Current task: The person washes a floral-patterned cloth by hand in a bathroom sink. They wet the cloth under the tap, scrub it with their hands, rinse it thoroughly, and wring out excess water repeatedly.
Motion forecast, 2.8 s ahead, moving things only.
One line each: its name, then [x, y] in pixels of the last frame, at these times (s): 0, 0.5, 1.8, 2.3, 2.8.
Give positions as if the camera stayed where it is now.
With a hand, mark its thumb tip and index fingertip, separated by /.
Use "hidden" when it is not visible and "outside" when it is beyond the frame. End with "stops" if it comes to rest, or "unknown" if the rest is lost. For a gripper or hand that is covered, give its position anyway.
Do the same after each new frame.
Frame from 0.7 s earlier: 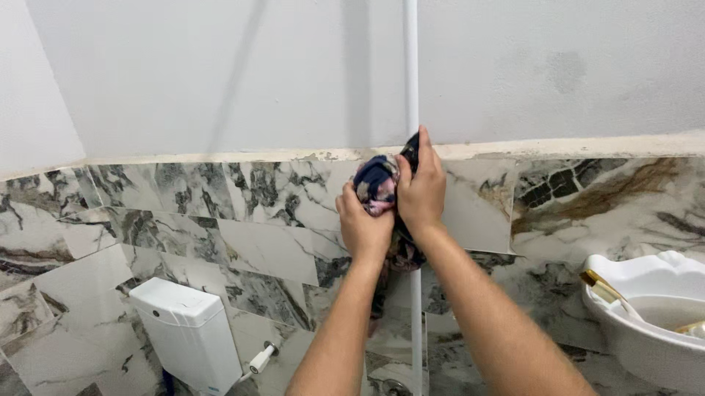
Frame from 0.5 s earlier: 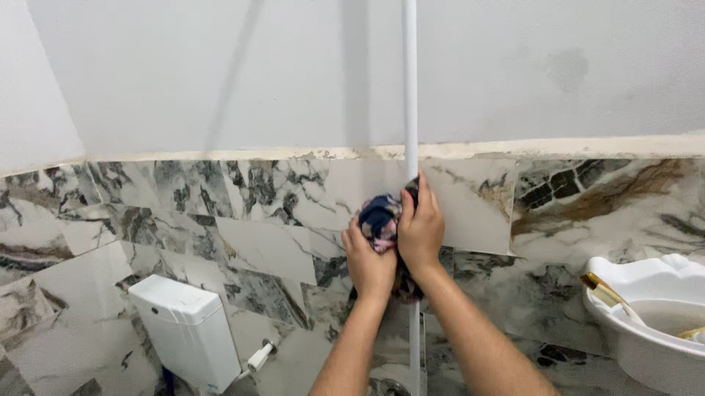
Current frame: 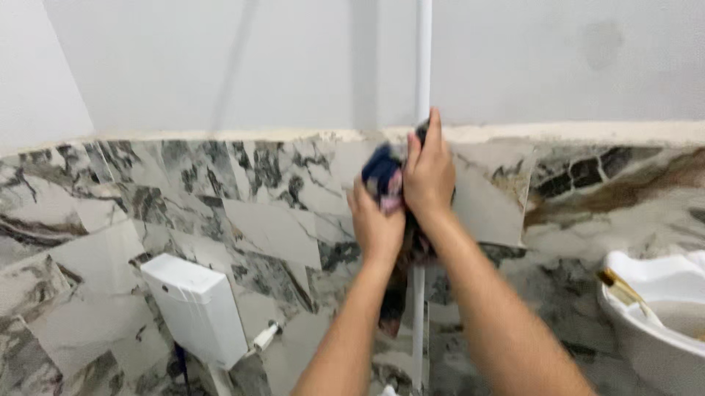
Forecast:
dark floral-patterned cloth: [392, 192] [386, 242] outside outside outside
left hand: [395, 194]/[361, 170] [392, 259]/[366, 235] outside/[369, 375] outside outside
right hand: [413, 133]/[437, 107] [407, 201]/[423, 179] outside/[411, 375] outside outside

